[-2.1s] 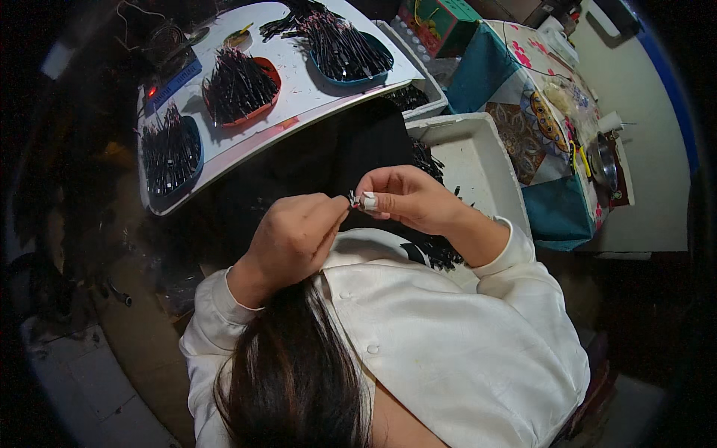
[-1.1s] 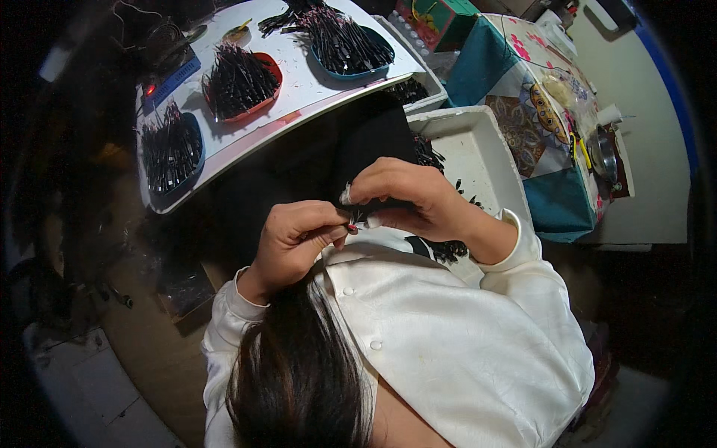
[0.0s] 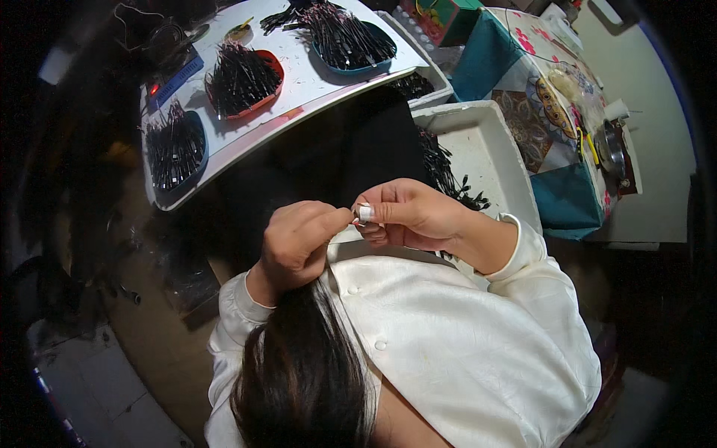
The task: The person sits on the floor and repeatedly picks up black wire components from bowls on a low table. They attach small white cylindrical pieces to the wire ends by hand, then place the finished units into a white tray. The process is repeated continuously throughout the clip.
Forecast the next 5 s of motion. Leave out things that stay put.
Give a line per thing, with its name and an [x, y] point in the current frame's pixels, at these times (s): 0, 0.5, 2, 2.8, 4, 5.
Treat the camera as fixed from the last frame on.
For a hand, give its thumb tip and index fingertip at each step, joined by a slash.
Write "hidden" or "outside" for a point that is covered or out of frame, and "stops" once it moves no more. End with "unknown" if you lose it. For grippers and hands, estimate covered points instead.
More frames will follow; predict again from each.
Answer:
black cable bundle: [354, 220] [350, 220] [288, 111] [203, 113] [187, 159] [191, 162]
left hand: [338, 224]/[346, 214] [333, 223]/[345, 215] [270, 99]/[280, 93] [221, 51]/[221, 48] [165, 73]/[164, 71] [166, 71]/[164, 69]
right hand: [364, 209]/[357, 218] [364, 230]/[362, 218] [317, 107]/[315, 91] [295, 151]/[297, 140] stops

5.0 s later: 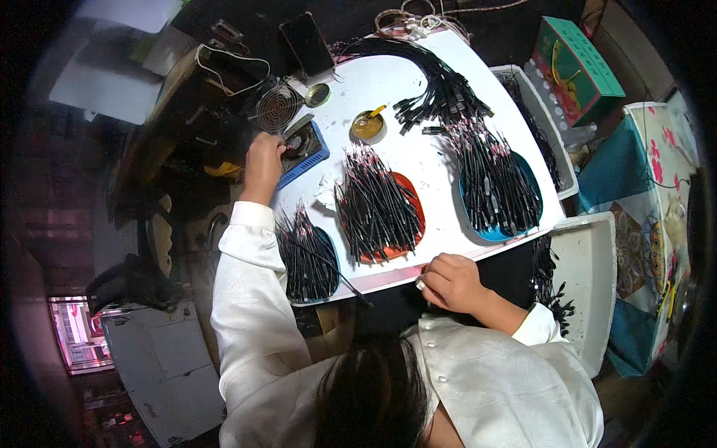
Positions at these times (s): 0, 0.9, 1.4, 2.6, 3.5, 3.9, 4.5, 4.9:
black cable bundle: [317, 256] [661, 339] [542, 261] hidden hidden hidden hidden hidden
pair of short black cables: hidden hidden hidden hidden [383, 320] [406, 360] [418, 373] [416, 372]
left hand: [282, 147]/[280, 143] [479, 308]/[486, 268] [314, 260]/[312, 253] [293, 231]/[291, 232] [354, 305]/[367, 300] [399, 341]/[406, 331] [414, 365]/[425, 353] [414, 367]/[427, 364]
right hand: [425, 287]/[429, 280] [633, 362]/[627, 345] [537, 275]/[541, 278] [396, 249]/[404, 245] [421, 333]/[419, 325] [441, 337]/[436, 322] [429, 369]/[430, 358] [428, 366]/[421, 354]

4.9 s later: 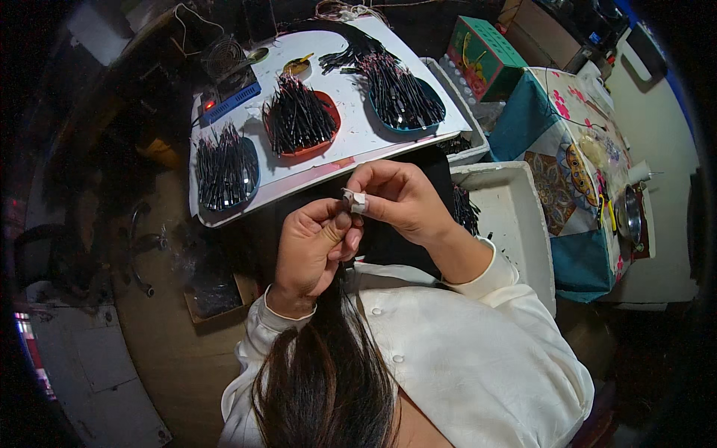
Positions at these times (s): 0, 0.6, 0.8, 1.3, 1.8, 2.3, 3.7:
pair of short black cables: [346, 224] [346, 220] [348, 221] [345, 220] [349, 221] [340, 221] [369, 232]
black USB cable: hidden hidden hidden hidden hidden [406, 106] [372, 241]
left hand: [342, 212]/[357, 217] [341, 210]/[350, 202] [346, 214]/[354, 205] [343, 211]/[353, 206] [352, 216]/[360, 208] [344, 198]/[350, 194] [364, 196]/[379, 191]
right hand: [358, 203]/[349, 195] [361, 192]/[348, 194] [364, 192]/[351, 194] [359, 197]/[348, 193] [360, 197]/[352, 197] [405, 129]/[414, 119] [392, 192]/[386, 178]

